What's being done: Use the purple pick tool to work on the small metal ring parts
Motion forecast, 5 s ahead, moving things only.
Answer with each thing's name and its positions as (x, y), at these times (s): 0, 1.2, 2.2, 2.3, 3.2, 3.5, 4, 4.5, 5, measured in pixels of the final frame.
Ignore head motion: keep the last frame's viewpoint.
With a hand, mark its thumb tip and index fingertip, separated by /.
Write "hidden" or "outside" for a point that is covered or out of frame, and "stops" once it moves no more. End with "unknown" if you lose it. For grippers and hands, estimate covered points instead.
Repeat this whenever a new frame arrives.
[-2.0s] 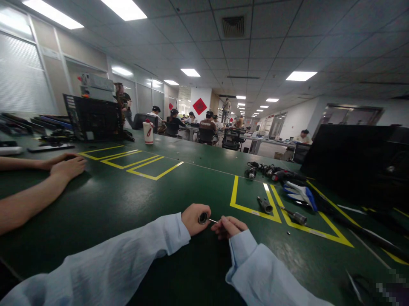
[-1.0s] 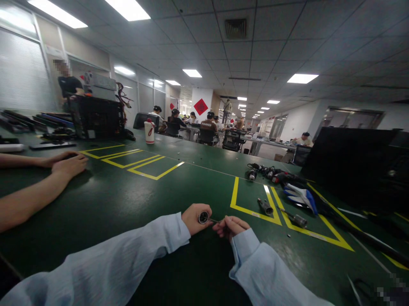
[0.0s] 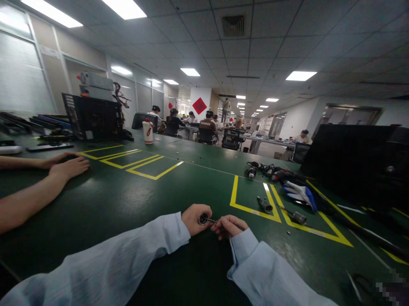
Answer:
purple pick tool: (217, 222) (218, 221) (217, 221) (217, 220) (226, 223) (226, 220) (259, 204) (267, 204) (264, 198)
cylindrical metal connector: (203, 219) (203, 217) (202, 212) (201, 211) (209, 211) (220, 216) (250, 205) stops
left hand: (211, 223)/(208, 223) (211, 222)/(207, 222) (211, 216)/(206, 216) (212, 215)/(205, 214) (214, 208)/(216, 210) (220, 209)/(223, 204) (222, 213)/(223, 205) stops
right hand: (221, 218)/(218, 226) (222, 218)/(219, 226) (215, 223)/(211, 228) (215, 223)/(212, 227) (214, 230)/(219, 218) (216, 222)/(219, 216) (254, 207)/(255, 204) (267, 203)/(267, 201) (261, 199)/(265, 198)

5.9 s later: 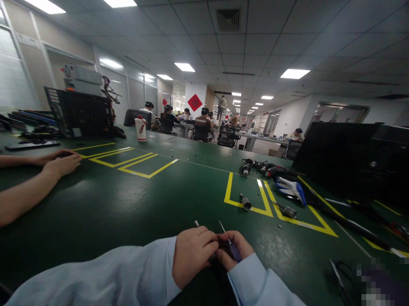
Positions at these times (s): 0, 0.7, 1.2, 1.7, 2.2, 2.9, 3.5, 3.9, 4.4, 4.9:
purple pick tool: (231, 245) (238, 241) (243, 241) (236, 244) (237, 244) (238, 244) (241, 244) (237, 243) (235, 247) (232, 247)
cylindrical metal connector: (216, 244) (216, 237) (204, 231) (205, 231) (213, 223) (210, 218) (211, 216) (211, 220) stops
left hand: (215, 256)/(218, 250) (215, 244)/(216, 248) (201, 238)/(211, 228) (201, 238)/(211, 228) (215, 233)/(214, 218) (212, 225)/(211, 211) (214, 221)/(214, 207) (214, 222)/(214, 211) stops
right hand: (216, 250)/(221, 242) (226, 233)/(226, 231) (229, 228)/(226, 246) (220, 233)/(219, 248) (222, 231)/(220, 248) (224, 230)/(222, 247) (230, 233)/(224, 245) (225, 234)/(221, 241) (225, 239)/(219, 246) (222, 242)/(217, 245)

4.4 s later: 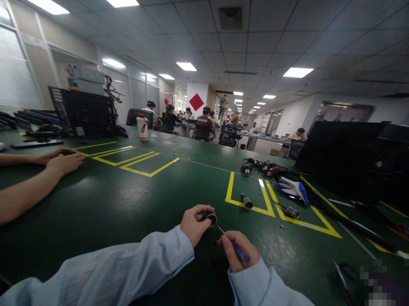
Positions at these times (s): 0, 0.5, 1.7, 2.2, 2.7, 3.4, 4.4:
purple pick tool: (235, 247) (233, 247) (233, 247) (234, 246) (232, 248) (242, 252) (245, 246)
right hand: (225, 238)/(220, 245) (223, 241)/(217, 244) (224, 240)/(217, 241) (225, 239)/(218, 242) (223, 241)/(216, 245) (229, 241)/(224, 257) (236, 233)/(228, 250)

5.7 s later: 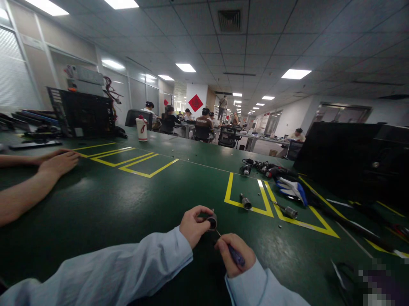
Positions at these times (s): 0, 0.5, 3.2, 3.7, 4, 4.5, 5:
purple pick tool: (231, 249) (231, 251) hidden hidden outside hidden hidden

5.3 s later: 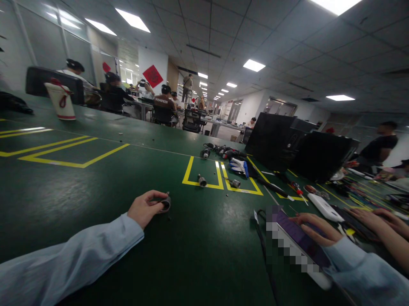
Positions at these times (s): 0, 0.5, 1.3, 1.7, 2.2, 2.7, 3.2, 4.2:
right hand: (302, 227)/(297, 225) (308, 226)/(302, 225) (310, 236)/(303, 230) (300, 230)/(295, 226) (301, 229)/(296, 226) (316, 233)/(307, 230) (322, 230)/(312, 226) (173, 253)/(169, 244)

